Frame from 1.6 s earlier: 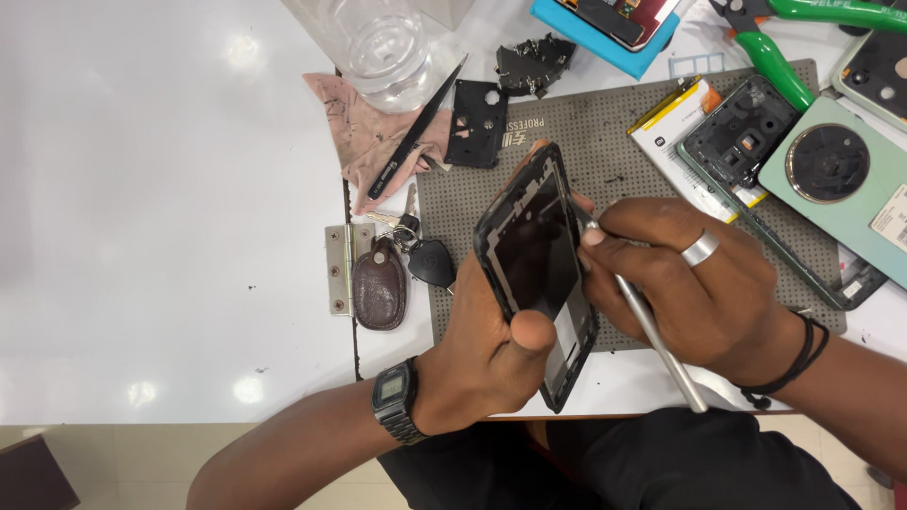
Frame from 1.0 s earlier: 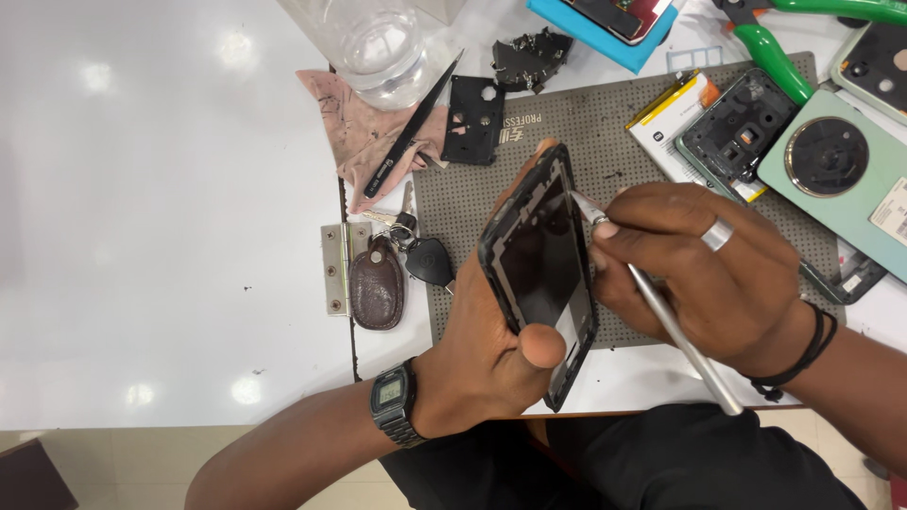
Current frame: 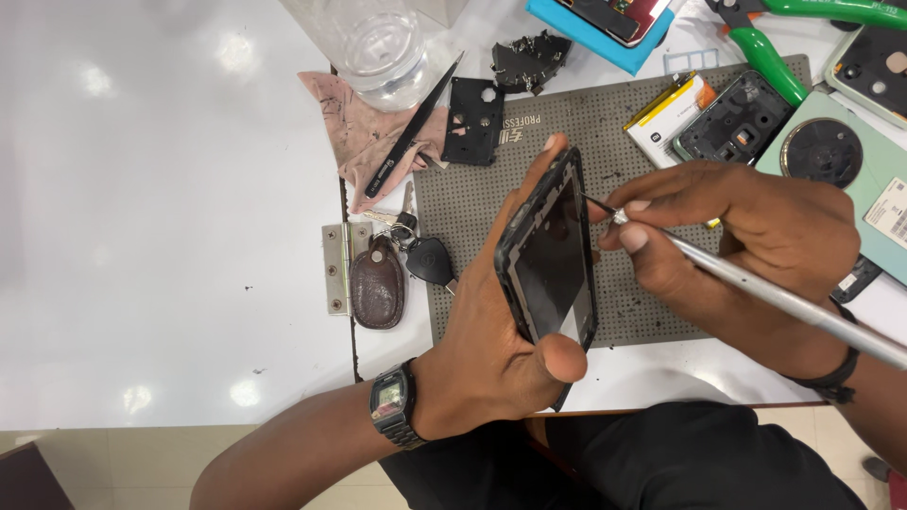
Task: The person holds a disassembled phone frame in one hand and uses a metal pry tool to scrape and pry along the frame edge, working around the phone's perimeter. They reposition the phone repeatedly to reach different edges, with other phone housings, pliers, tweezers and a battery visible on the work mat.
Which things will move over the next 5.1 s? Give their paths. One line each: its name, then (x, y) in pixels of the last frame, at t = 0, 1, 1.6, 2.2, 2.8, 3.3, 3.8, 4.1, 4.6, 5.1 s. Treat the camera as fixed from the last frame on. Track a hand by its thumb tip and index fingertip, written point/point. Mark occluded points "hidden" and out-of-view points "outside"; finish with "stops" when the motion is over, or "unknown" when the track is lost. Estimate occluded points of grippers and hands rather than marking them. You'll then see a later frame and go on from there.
black phone frame: (550, 269) (550, 267) (544, 267) (576, 308) (578, 315) (580, 335) (579, 332) (576, 338) (565, 346) (564, 341)
silver metal pry knife: (754, 286) (725, 296) (728, 313) (721, 320) (710, 315) (707, 326) (712, 325) (705, 333) (707, 337) (681, 373)
left hand: (559, 355)/(569, 167) (579, 370)/(611, 203) (559, 352)/(550, 163) (505, 256)/(595, 162) (504, 259)/(624, 186) (527, 256)/(643, 246) (515, 260)/(641, 225) (517, 274)/(631, 310) (513, 259)/(617, 316) (510, 259)/(629, 266)
right hand: (623, 236)/(648, 213) (615, 232)/(654, 215) (610, 253)/(640, 243) (627, 266)/(665, 241) (620, 253)/(653, 235) (625, 284)/(637, 257) (628, 287)/(637, 260) (618, 294)/(623, 267) (601, 303)/(611, 282) (585, 329)/(601, 313)

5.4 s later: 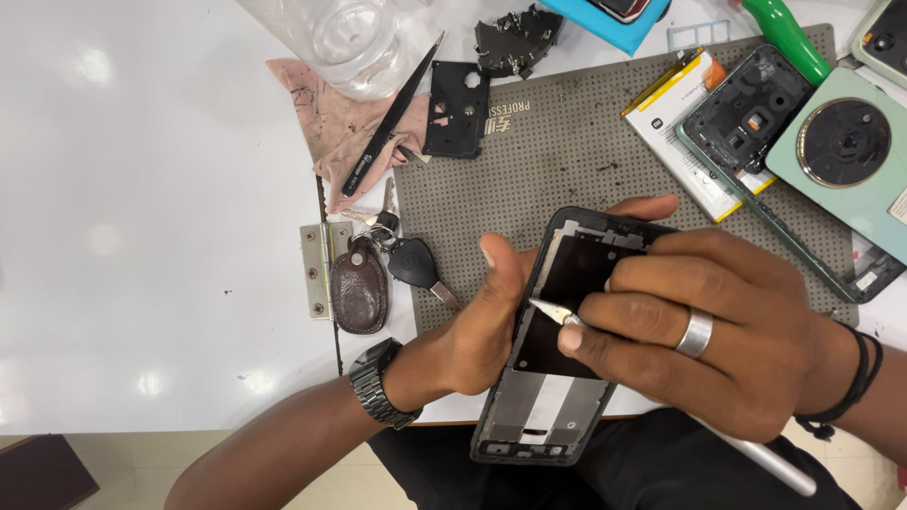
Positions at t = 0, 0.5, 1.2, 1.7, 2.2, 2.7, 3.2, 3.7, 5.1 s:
black phone frame: (567, 337) (566, 339) (582, 326) (605, 310) (621, 280) (618, 272) (617, 262) (617, 262) (611, 239)
silver metal pry knife: (672, 395) (692, 382) (666, 421) (691, 411) (685, 413) (701, 380) (690, 408) (683, 412) (677, 413)
left hand: (481, 245)/(649, 216) (492, 257)/(642, 244) (470, 244)/(652, 213) (515, 223)/(693, 190) (542, 180)/(679, 198) (532, 176)/(685, 177) (511, 161)/(679, 132) (512, 168)/(673, 135) (506, 131)/(644, 118)
right hand: (580, 353)/(568, 331) (583, 324)/(591, 311) (597, 380)/(576, 355) (619, 390)/(597, 359) (610, 377)/(605, 359) (614, 328)/(605, 313) (613, 390)/(610, 360) (608, 385)/(592, 361) (586, 388)/(576, 362)

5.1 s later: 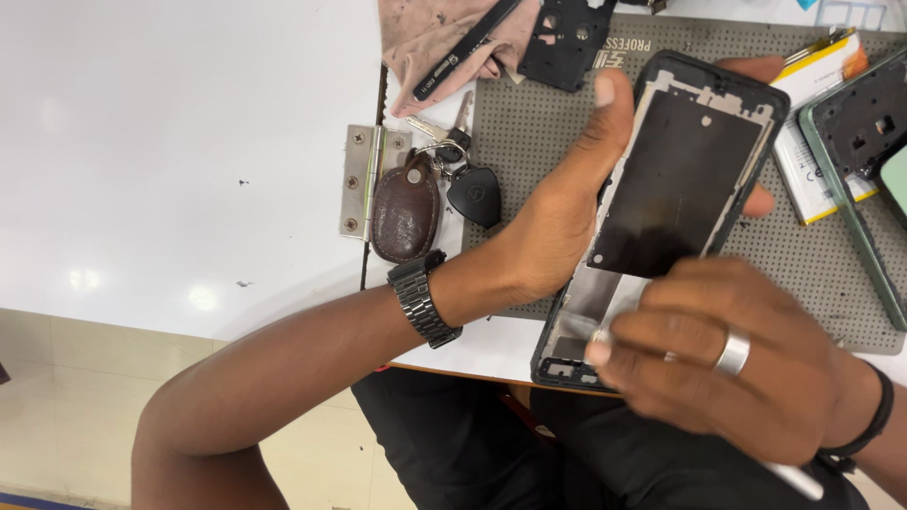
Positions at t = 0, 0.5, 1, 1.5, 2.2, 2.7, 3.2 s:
black phone frame: (662, 227) (659, 214) (667, 214) (675, 225) (568, 144) (532, 154) (524, 264)
silver metal pry knife: (694, 412) (690, 414) (692, 436) (723, 420) (758, 341) (757, 301) (770, 260)
left hand: (591, 80)/(730, 107) (611, 70)/(742, 93) (633, 81)/(756, 91) (658, 127)/(765, 123) (488, 300)/(604, 28) (607, 330)/(532, 4) (589, 387)/(509, 177)
right hand: (599, 371)/(601, 343) (605, 392)/(594, 351) (600, 421)/(591, 392) (605, 419)/(610, 391) (652, 316)/(652, 289) (649, 294)/(644, 258) (676, 209)/(673, 186)

